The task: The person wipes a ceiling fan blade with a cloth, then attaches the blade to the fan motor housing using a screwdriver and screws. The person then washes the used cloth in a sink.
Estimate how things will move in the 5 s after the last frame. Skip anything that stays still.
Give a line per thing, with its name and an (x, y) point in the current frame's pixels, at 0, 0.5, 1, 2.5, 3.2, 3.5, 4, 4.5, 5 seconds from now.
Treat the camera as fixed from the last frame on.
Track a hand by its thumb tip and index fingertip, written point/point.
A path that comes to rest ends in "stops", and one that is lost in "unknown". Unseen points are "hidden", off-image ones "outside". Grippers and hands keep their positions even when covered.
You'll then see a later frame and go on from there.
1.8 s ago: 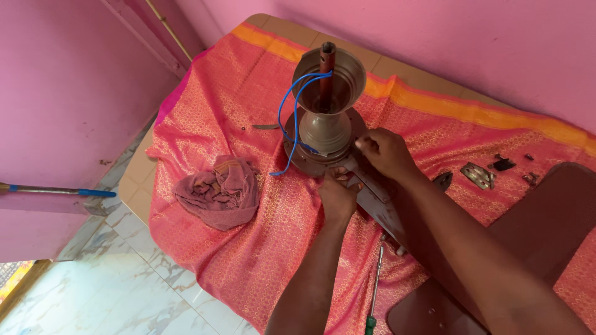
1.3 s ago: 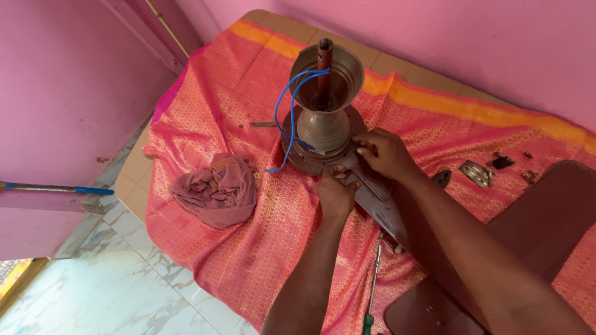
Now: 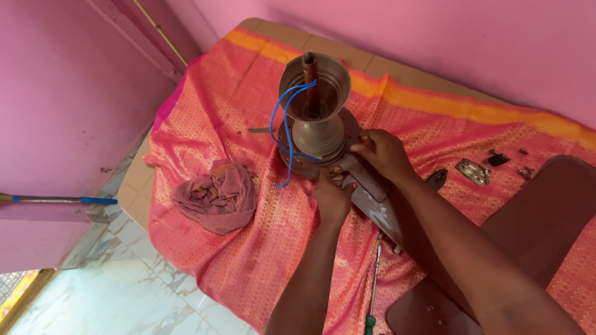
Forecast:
brown ceiling fan blade: (417, 249) (422, 246) (446, 247) (431, 251) (424, 253) stops
small metal screw: hidden hidden (466, 138) (370, 161) (341, 159) (342, 159) (339, 164) hidden hidden
left hand: (356, 183)/(338, 168) (341, 191)/(345, 185) (363, 181)/(366, 179) (352, 189)/(348, 184) (357, 188)/(341, 175) (357, 191)/(312, 175) stops
right hand: (357, 147)/(366, 142) (387, 139)/(387, 146) (467, 139)/(470, 133) (376, 164)/(373, 158) (348, 159)/(344, 152) (348, 160)/(345, 152) (343, 164)/(340, 159) (342, 165)/(339, 160) (343, 167)/(340, 163)

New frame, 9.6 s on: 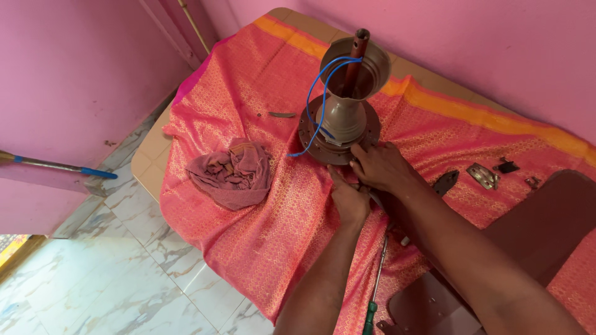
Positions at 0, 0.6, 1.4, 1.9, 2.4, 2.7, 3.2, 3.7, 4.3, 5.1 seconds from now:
brown ceiling fan blade: (425, 250) (424, 250) (431, 254) (452, 265) stops
green-handled screwdriver: (376, 286) (376, 286) (376, 286) (376, 286) (363, 292) (365, 291) (367, 171) (398, 137) (377, 128) (374, 128)
left hand: (365, 189)/(325, 169) (366, 189)/(325, 169) (372, 193)/(339, 172) (391, 257)/(385, 248) (373, 262)/(369, 247) (379, 246)/(371, 244) (317, 129)/(323, 132) (367, 137)/(353, 136) (380, 124)/(372, 111) (379, 122)/(380, 109)
right hand: (353, 162)/(360, 151) (353, 162)/(357, 154) (364, 150)/(378, 150) (406, 179)/(416, 180) (423, 237)/(435, 238) (429, 258)/(432, 247) (451, 249)/(402, 194) (416, 141)/(421, 116) (374, 129)/(379, 112) (375, 133)/(378, 118)

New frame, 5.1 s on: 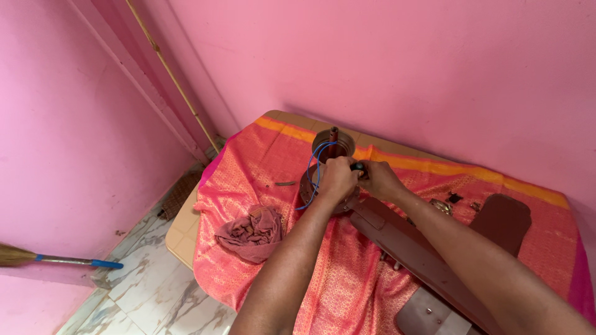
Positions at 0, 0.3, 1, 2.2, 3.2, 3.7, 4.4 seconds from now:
fan motor housing with blue wires: (330, 175) (330, 175) (330, 175) (334, 184) (331, 187) stops
green-handled screwdriver: (357, 177) (357, 176) (357, 176) (357, 189) (337, 187) (339, 198) (339, 198)
left hand: (359, 171)/(358, 163) (358, 172)/(357, 166) (359, 171)/(357, 166) (339, 162)/(335, 126) (335, 162)/(336, 137) stops
right hand: (357, 180)/(358, 170) (356, 182)/(358, 172) (356, 181)/(357, 172) (356, 190)/(354, 178) (335, 186)/(347, 174) (345, 202)/(341, 190) (341, 206)/(339, 192)

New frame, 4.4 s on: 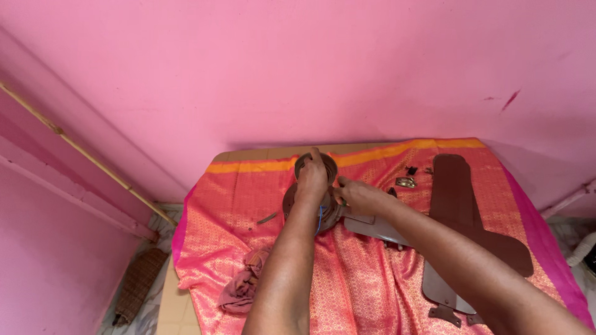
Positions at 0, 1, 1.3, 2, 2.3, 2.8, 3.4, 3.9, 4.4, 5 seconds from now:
right hand: (347, 208)/(339, 197) (344, 193)/(345, 178) (343, 201)/(344, 182) (337, 196)/(345, 189) (346, 203)/(338, 187) (343, 209)/(336, 188) (346, 208)/(343, 186) (344, 206)/(332, 192) (337, 201)/(335, 182) (347, 192)/(346, 181)

